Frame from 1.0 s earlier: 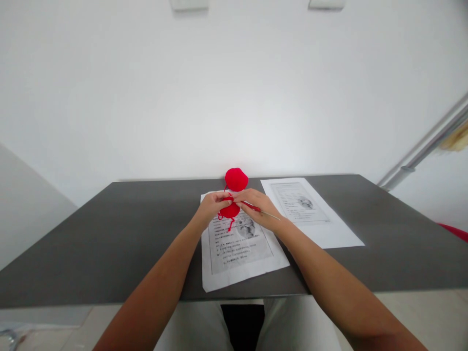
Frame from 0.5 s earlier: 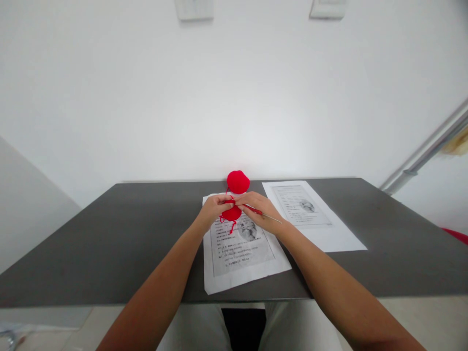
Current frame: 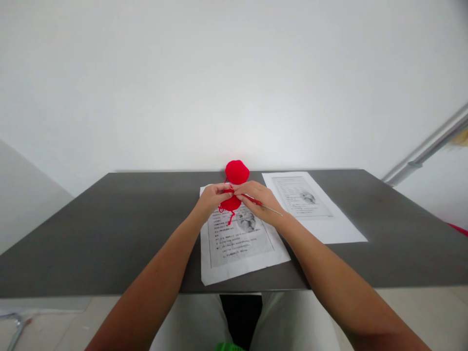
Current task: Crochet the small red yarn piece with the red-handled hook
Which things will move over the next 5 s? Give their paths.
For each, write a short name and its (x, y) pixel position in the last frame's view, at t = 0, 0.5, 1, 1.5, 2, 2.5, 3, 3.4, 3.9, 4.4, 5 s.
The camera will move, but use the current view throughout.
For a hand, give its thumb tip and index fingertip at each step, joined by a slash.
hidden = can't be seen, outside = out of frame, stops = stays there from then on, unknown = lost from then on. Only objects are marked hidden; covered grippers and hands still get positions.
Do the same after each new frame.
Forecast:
small red crocheted piece: (231, 203) (232, 201) (231, 203) (231, 201) (234, 202) (227, 203) (231, 202) (228, 203) (221, 202) (213, 205) (212, 208)
red-handled crochet hook: (254, 200) (256, 201) (255, 202) (255, 202) (256, 201) (261, 196) (256, 201) (253, 206) (260, 195) (266, 194) (266, 195)
left hand: (237, 195)/(239, 191) (237, 195)/(240, 191) (238, 194)/(239, 191) (238, 194)/(240, 190) (238, 195)/(238, 193) (235, 194)/(237, 185) (237, 192)/(236, 182) (238, 192)/(240, 186) (232, 192)/(235, 185) (225, 195)/(231, 190) (224, 199)/(229, 194)

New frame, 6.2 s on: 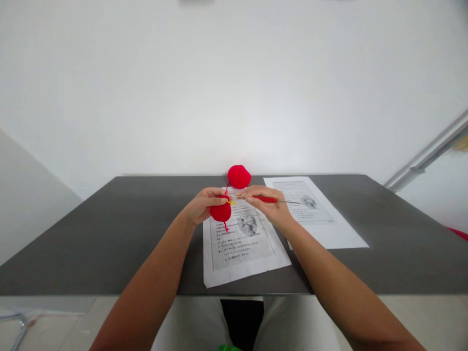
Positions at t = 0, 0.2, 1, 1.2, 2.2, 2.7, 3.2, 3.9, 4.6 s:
small red crocheted piece: (220, 211) (220, 208) (221, 204) (221, 205) (229, 208) (231, 205) (230, 207) stops
red-handled crochet hook: (267, 200) (268, 201) (266, 206) (266, 207) (262, 209) (262, 203) (262, 200) (266, 196) (267, 199)
left hand: (229, 202)/(230, 198) (229, 200)/(230, 197) (229, 200)/(229, 196) (230, 199)/(228, 196) (233, 201)/(234, 196) (236, 197)/(238, 193) (236, 198)/(237, 189) stops

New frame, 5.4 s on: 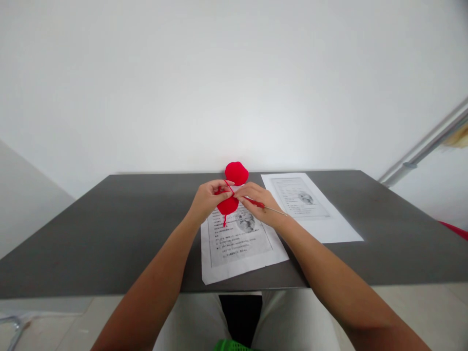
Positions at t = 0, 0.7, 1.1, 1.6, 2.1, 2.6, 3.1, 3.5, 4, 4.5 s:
red-handled crochet hook: (257, 203) (253, 207) (248, 206) (250, 201) (248, 200) (249, 198) (249, 198) (257, 192) (255, 202) (256, 198)
right hand: (240, 199)/(234, 200) (238, 200)/(231, 198) (235, 198)/(230, 198) (237, 197)/(233, 197) (237, 198)/(233, 200) (237, 197)/(234, 199) (235, 199)/(232, 200) (240, 190)/(237, 191) (237, 199)/(230, 197) (237, 196)/(232, 196)

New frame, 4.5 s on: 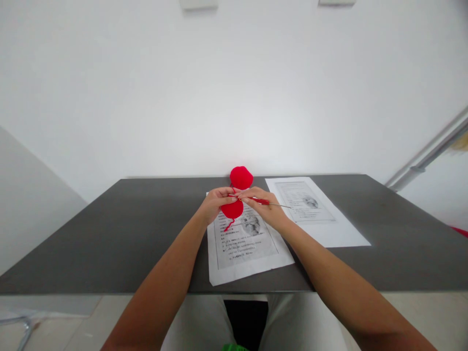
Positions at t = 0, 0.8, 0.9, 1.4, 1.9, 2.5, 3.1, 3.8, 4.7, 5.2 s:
small red crocheted piece: (233, 208) (236, 206) (236, 205) (236, 208) (231, 207) (222, 205) (219, 209) (221, 209) (233, 206) (234, 206)
red-handled crochet hook: (261, 201) (261, 201) (259, 200) (254, 212) (262, 201) (265, 196) (268, 196) (269, 194) (265, 199) (267, 196)
left hand: (238, 200)/(238, 194) (241, 198)/(240, 188) (241, 197)/(239, 187) (242, 198)/(244, 191) (239, 201)/(245, 193) (232, 197)/(239, 186) (226, 200)/(236, 191) (232, 201)/(235, 196) (241, 199)/(242, 189) (238, 196)/(237, 192)
right hand: (243, 199)/(238, 199) (244, 197)/(238, 196) (244, 196)/(238, 196) (240, 202)/(235, 199) (243, 197)/(238, 197) (246, 193)/(242, 193) (249, 196)/(245, 195) (253, 194)/(249, 194) (245, 197)/(243, 197) (249, 195)/(246, 194)

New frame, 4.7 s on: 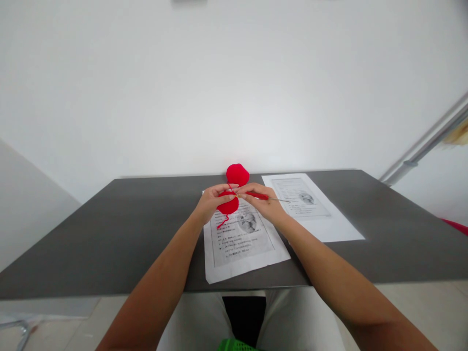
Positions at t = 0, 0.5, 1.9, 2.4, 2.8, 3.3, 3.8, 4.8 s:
red-handled crochet hook: (260, 196) (262, 193) (262, 197) (264, 194) (265, 191) (268, 190) (269, 190) (263, 197)
right hand: (240, 195)/(238, 194) (244, 192)/(241, 192) (245, 196)/(239, 200) (245, 193)/(240, 196) (246, 191)/(242, 191) (250, 190)/(245, 190) (251, 191)/(246, 191) (245, 195)/(239, 198)

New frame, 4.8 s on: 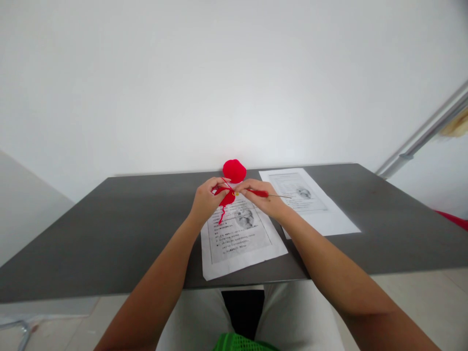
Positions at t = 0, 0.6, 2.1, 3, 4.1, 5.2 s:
red-handled crochet hook: (260, 193) (254, 204) (247, 205) (251, 192) (257, 186) (249, 204)
right hand: (241, 191)/(235, 194) (238, 198)/(229, 199) (233, 197)/(229, 195) (236, 191)/(234, 192) (238, 186)/(238, 187) (234, 199)/(224, 196)

